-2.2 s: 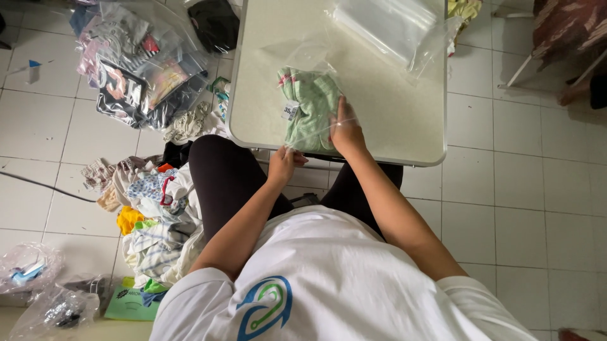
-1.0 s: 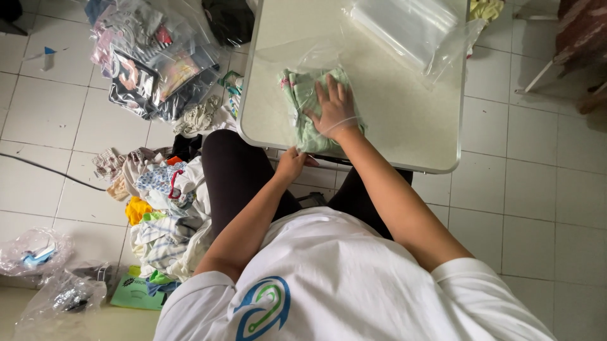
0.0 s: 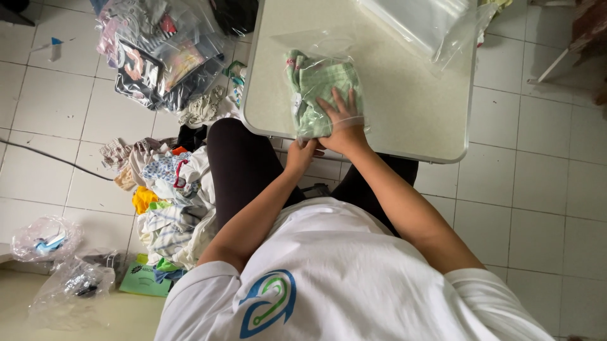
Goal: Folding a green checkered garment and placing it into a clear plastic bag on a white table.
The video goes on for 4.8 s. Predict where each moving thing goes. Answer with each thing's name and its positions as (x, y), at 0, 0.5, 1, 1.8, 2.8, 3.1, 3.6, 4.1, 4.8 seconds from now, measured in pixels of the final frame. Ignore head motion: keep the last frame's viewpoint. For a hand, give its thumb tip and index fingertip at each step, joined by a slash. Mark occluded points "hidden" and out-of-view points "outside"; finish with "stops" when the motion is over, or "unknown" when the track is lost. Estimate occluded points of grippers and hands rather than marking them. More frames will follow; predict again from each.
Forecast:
green checkered garment: (322, 96) (314, 96) (321, 100) (328, 107) (355, 117) (350, 117) (339, 113) (338, 115) (330, 112)
clear plastic zip bag: (321, 87) (314, 92) (323, 103) (329, 109) (355, 124) (350, 123) (343, 117) (345, 121) (334, 116)
left hand: (316, 136)/(319, 142) (331, 146)/(332, 160) (310, 153)/(304, 157) (328, 168)/(320, 166) (285, 80)/(290, 81) (307, 102)/(296, 106) (297, 97)/(295, 105) (296, 84)/(298, 95) (277, 79)/(282, 83)
right hand: (321, 139)/(316, 100) (327, 137)/(308, 102) (327, 144)/(314, 110) (297, 106)/(303, 86) (332, 133)/(319, 97) (336, 114)/(327, 87) (332, 118)/(351, 82) (335, 118)/(343, 87) (343, 160)/(335, 112)

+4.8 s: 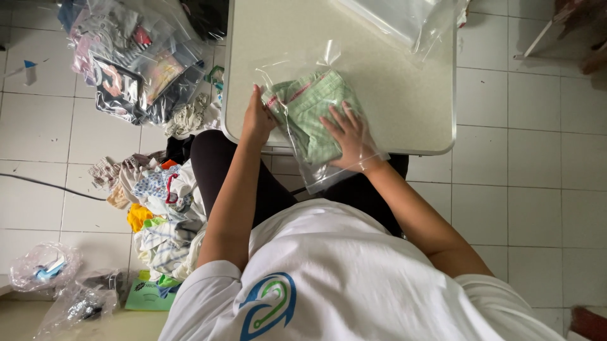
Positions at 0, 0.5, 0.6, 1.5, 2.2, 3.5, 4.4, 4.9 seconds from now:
green checkered garment: (313, 116) (305, 108) (302, 106) (293, 82) (295, 90) (295, 93) (306, 92) (306, 93)
clear plastic zip bag: (318, 118) (311, 112) (310, 112) (299, 96) (309, 119) (301, 112) (310, 109) (311, 111)
left hand: (255, 87)/(262, 89) (336, 180)/(346, 145) (342, 167)/(353, 147) (322, 165)/(320, 128) (332, 91)/(321, 72) (308, 103)/(274, 80) (306, 195)/(317, 155) (282, 156)/(309, 143)
right hand: (331, 163)/(318, 116) (318, 157)/(331, 121) (325, 146)/(336, 120) (316, 142)/(331, 108) (333, 84)/(324, 65) (301, 94)/(315, 56) (341, 188)/(338, 148) (364, 148)/(357, 116)

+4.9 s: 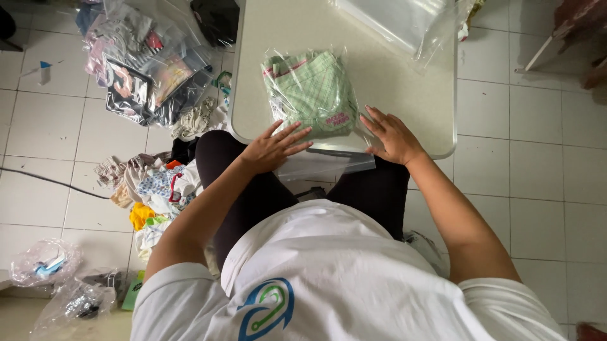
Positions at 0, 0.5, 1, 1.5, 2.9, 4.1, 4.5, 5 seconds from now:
green checkered garment: (309, 94) (303, 96) (314, 106) (322, 107) (318, 108) (320, 111) (316, 107) (307, 99)
clear plastic zip bag: (314, 111) (308, 109) (327, 114) (339, 120) (336, 115) (335, 118) (334, 116) (320, 110)
left hand: (284, 155)/(311, 142) (293, 134)/(303, 133) (306, 175)/(309, 157) (304, 116)/(305, 101) (268, 134)/(266, 128) (320, 85)/(321, 65) (338, 108)/(344, 87) (356, 125)/(363, 100)
right hand: (364, 149)/(358, 117) (353, 137)/(345, 116) (385, 123)/(389, 105) (394, 145)/(388, 145) (390, 133)/(406, 126) (350, 139)/(363, 115) (395, 125)/(390, 119) (351, 105)/(364, 82)

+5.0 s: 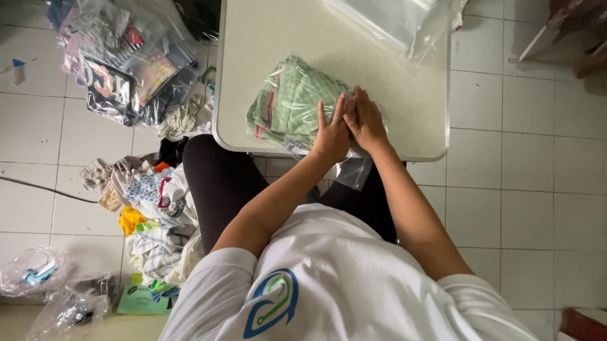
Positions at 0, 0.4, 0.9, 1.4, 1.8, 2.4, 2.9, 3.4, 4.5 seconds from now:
green checkered garment: (297, 104) (309, 76) (304, 79) (306, 96) (305, 110) (310, 117) (309, 118) stops
clear plastic zip bag: (311, 116) (311, 93) (311, 98) (310, 108) (310, 116) (313, 122) (315, 123) (311, 122) (306, 126)
left hand: (348, 131)/(356, 105) (308, 166)/(322, 140) (273, 159)/(298, 135) (265, 151)/(288, 143) (260, 139)/(278, 142) (276, 151)/(278, 156) (273, 143)/(282, 149) (276, 144)/(272, 151) (290, 163)/(292, 163)
right hand: (343, 111)/(357, 86) (341, 152)/(358, 120) (363, 123)/(349, 106) (353, 141)/(349, 138) (367, 129)/(361, 140) (372, 128)/(372, 150) (378, 124)/(370, 138) (366, 131)/(377, 125) (308, 157)/(308, 157)

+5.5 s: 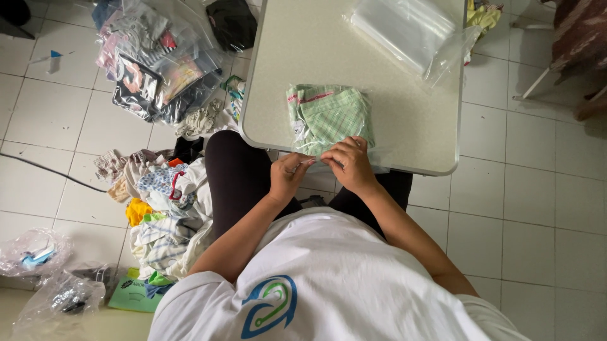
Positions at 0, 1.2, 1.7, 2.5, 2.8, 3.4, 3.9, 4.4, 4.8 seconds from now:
left hand: (313, 157)/(311, 161) (314, 162)/(312, 161) (313, 156)/(312, 158) (322, 159)/(319, 159) (325, 156)/(320, 157) (330, 159)/(327, 158) (320, 154)/(315, 152) (323, 161)/(321, 161) (334, 170)/(334, 167)
right hand: (321, 158)/(323, 159) (319, 160)/(319, 162) (331, 158)/(334, 161) (353, 158)/(348, 160) (348, 161)/(346, 160) (332, 161)/(338, 158) (379, 155)/(382, 156) (383, 164)/(410, 165) (341, 169)/(344, 169)

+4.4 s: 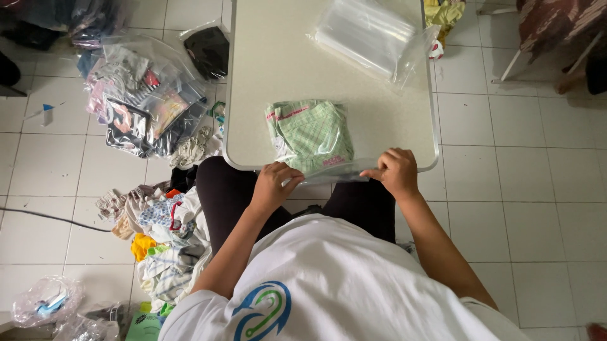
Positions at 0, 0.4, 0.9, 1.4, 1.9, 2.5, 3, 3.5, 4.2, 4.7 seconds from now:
green checkered garment: (310, 134) (311, 135) (311, 139) (311, 139) (312, 139) (315, 139) (312, 138) (313, 138) (324, 134) (313, 139)
clear plastic zip bag: (314, 142) (315, 142) (315, 144) (315, 146) (316, 145) (320, 149) (316, 146) (321, 158) (318, 121) (298, 130)
left hand: (303, 177)/(300, 177) (314, 184)/(313, 181) (304, 187)/(308, 185) (296, 193)/(298, 192) (289, 189)/(280, 192) (316, 197)/(316, 196) (310, 192)/(308, 193) (280, 195)/(288, 163) (285, 107)/(284, 105) (296, 146)/(281, 145)
right hand: (359, 172)/(385, 169) (321, 182)/(324, 181) (327, 180)/(327, 180) (382, 168)/(380, 168) (384, 169)/(378, 170) (334, 201)/(331, 193) (374, 178)/(373, 177) (396, 183)/(397, 174) (400, 137)/(409, 117) (348, 151)/(361, 141)

